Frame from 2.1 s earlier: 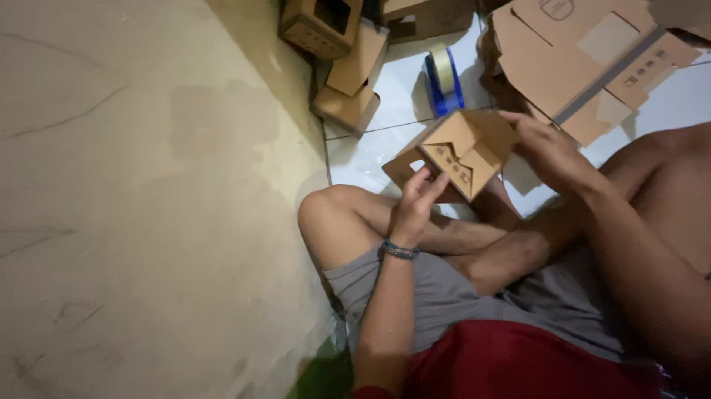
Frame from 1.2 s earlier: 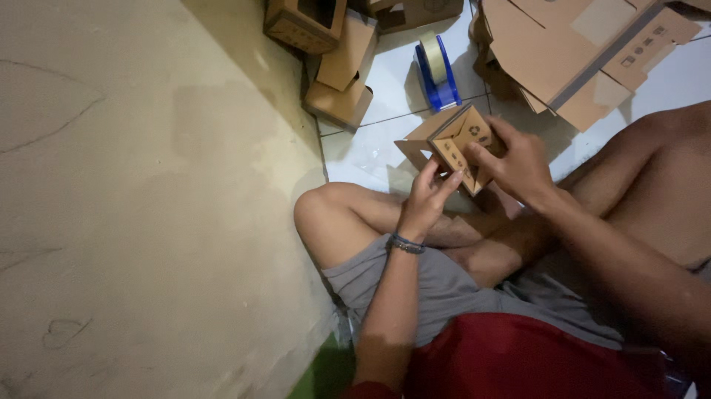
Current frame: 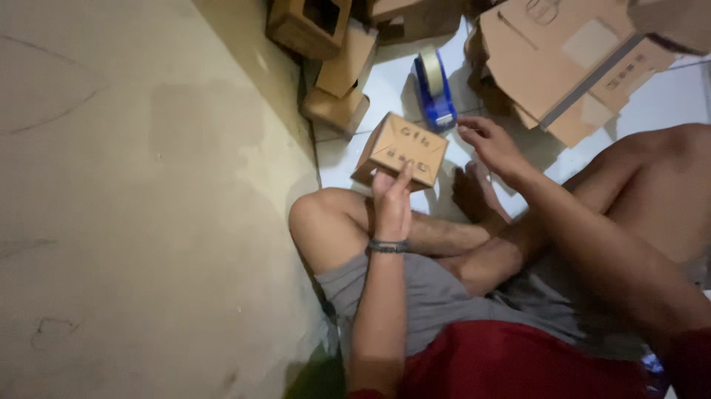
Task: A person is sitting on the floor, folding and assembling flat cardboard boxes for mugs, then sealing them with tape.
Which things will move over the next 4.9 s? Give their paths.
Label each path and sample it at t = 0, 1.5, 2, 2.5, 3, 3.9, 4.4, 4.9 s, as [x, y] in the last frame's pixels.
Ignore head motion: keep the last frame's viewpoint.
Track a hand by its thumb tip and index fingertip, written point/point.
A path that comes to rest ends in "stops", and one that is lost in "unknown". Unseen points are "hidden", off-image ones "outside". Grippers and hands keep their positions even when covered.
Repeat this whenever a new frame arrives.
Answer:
brown cardboard mug box: [401, 153] [402, 159] [402, 160] [403, 161] [413, 158] [418, 164] [412, 162] [407, 160]
left hand: [416, 167]/[402, 151] [421, 171]/[402, 155] [420, 171]/[405, 158] [423, 171]/[405, 156] [417, 163]/[408, 160] [421, 168]/[420, 163] [424, 170]/[423, 165] [412, 170]/[413, 171]
right hand: [459, 132]/[457, 124] [453, 131]/[449, 137] [451, 137]/[444, 143] [444, 140]/[439, 144] [436, 144]/[439, 153] [444, 177]/[450, 149] [446, 174]/[454, 161] [433, 182]/[459, 167]

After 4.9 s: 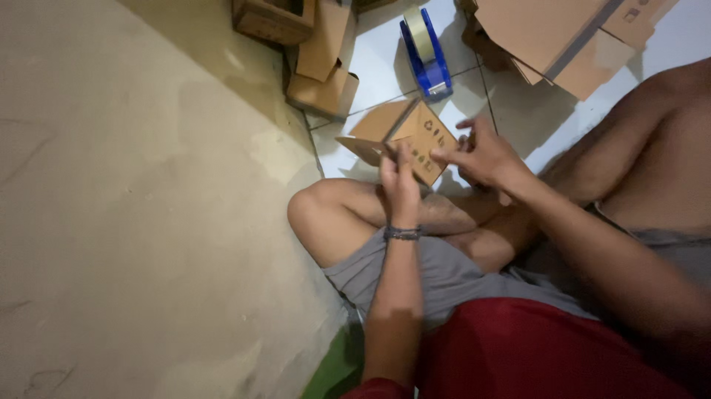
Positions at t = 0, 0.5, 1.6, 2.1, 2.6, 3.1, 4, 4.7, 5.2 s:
brown cardboard mug box: [402, 140] [415, 141] [428, 109] outside hidden hidden hidden hidden hidden
brown cardboard mug box: [564, 31] [564, 31] [564, 31] [564, 31] outside outside [441, 117] [461, 126] [454, 121]
left hand: [407, 150]/[411, 150] [410, 143]/[414, 143] [450, 159]/[444, 132] [441, 158]/[448, 145] [460, 167]/[463, 149] [460, 164]/[463, 148] [422, 152]/[419, 134] [438, 159]/[410, 121] [413, 147]/[398, 128]
right hand: [432, 160]/[461, 138] [447, 150]/[450, 103] [452, 144]/[490, 67] outside [507, 98]/[550, 30] [507, 94]/[542, 22] [545, 54]/[526, 43] [487, 137]/[492, 79] [495, 106]/[485, 117]

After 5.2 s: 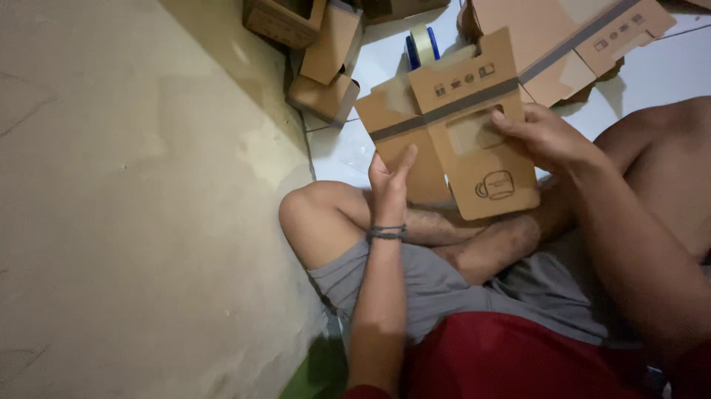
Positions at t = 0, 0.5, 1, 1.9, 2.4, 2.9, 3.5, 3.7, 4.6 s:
brown cardboard mug box: [458, 131] [457, 133] [473, 152] [472, 185] [452, 155] [448, 168] [469, 139] [462, 140] [420, 133]
left hand: [414, 153]/[400, 135] [437, 156]/[385, 127] [437, 167]/[415, 127] [404, 155]/[415, 169] [426, 157]/[414, 137] [437, 164]/[412, 128] [451, 175]/[429, 133] [444, 168]/[445, 161] [420, 164]/[422, 161]
right hand: [495, 122]/[484, 132] [478, 123]/[476, 84] [513, 99]/[495, 81] [466, 120]/[451, 132] [488, 109]/[504, 84] [462, 149]/[456, 147] [473, 158]/[472, 158] [456, 170]/[465, 159] [439, 159]/[446, 154]

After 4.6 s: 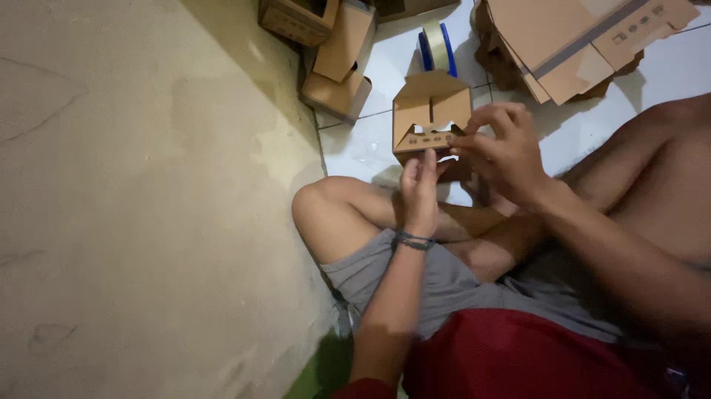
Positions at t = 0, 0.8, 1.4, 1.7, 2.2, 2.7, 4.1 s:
brown cardboard mug box: [433, 127] [424, 136] [447, 143] [440, 145] [448, 138] [445, 139] [410, 148]
left hand: [433, 159]/[435, 156] [423, 155]/[425, 150] [434, 168]/[443, 151] [448, 167]/[447, 152] [454, 164]/[437, 139] [468, 170]/[449, 142] [399, 147]/[405, 147]
right hand: [452, 153]/[459, 148] [445, 165]/[455, 160] [485, 144]/[464, 120] [470, 144]/[460, 120] [468, 139]/[475, 107] [459, 138]/[481, 114] [439, 127]/[422, 122]

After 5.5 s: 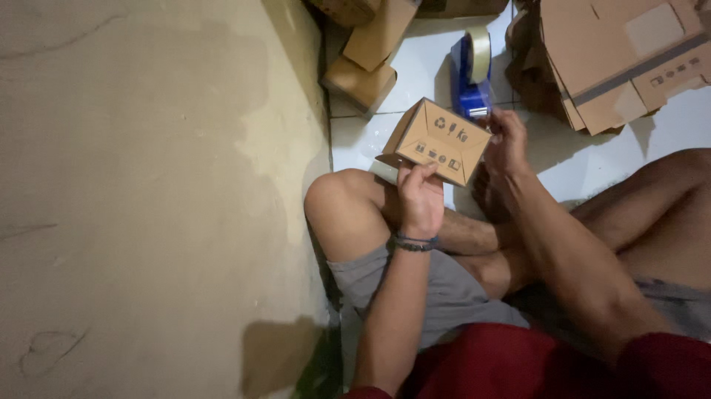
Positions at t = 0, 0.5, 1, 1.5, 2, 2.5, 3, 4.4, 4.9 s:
brown cardboard mug box: [437, 142] [425, 139] [425, 139] [428, 141] [476, 149] [471, 148] [456, 140] [493, 169] [459, 142]
left hand: [438, 167]/[424, 150] [416, 156]/[412, 141] [416, 152]/[413, 133] [425, 152]/[423, 137] [481, 155]/[476, 145] [479, 158]/[473, 153] [495, 170]/[487, 164] [501, 171]/[498, 173] [479, 204]/[477, 194]
right hand: [494, 117]/[494, 127] [483, 125]/[481, 129] [484, 127]/[475, 131] [475, 135]/[476, 141] [511, 177]/[527, 130] [505, 169]/[515, 150] [495, 167]/[508, 157] [508, 169]/[512, 136] [496, 200]/[515, 124]

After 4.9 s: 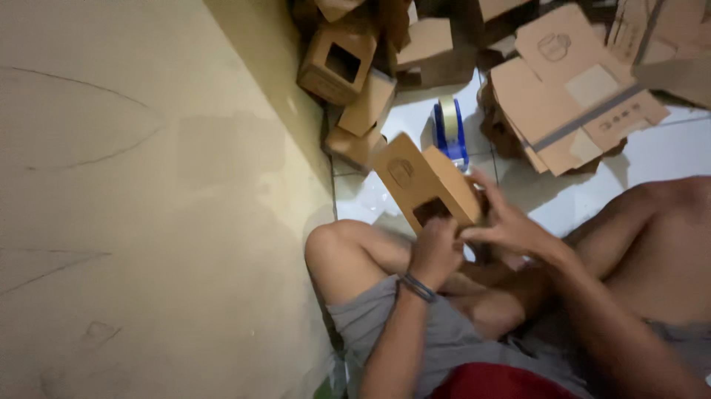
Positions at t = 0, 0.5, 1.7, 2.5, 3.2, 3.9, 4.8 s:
brown cardboard mug box: [572, 94] [572, 94] [566, 89] [493, 221] [488, 193] [477, 188] [469, 197]
left hand: [459, 244]/[455, 235] [442, 220]/[448, 209] [472, 229]/[472, 218] [389, 198]/[434, 183] [478, 241]/[485, 216] [441, 206]/[428, 195] [445, 209]/[400, 180]
right hand: [465, 239]/[474, 173] [507, 213]/[472, 210] [518, 155]/[551, 126] [541, 193]/[525, 178] [488, 209]/[537, 141] [525, 193]/[511, 202] [526, 178]/[498, 152]

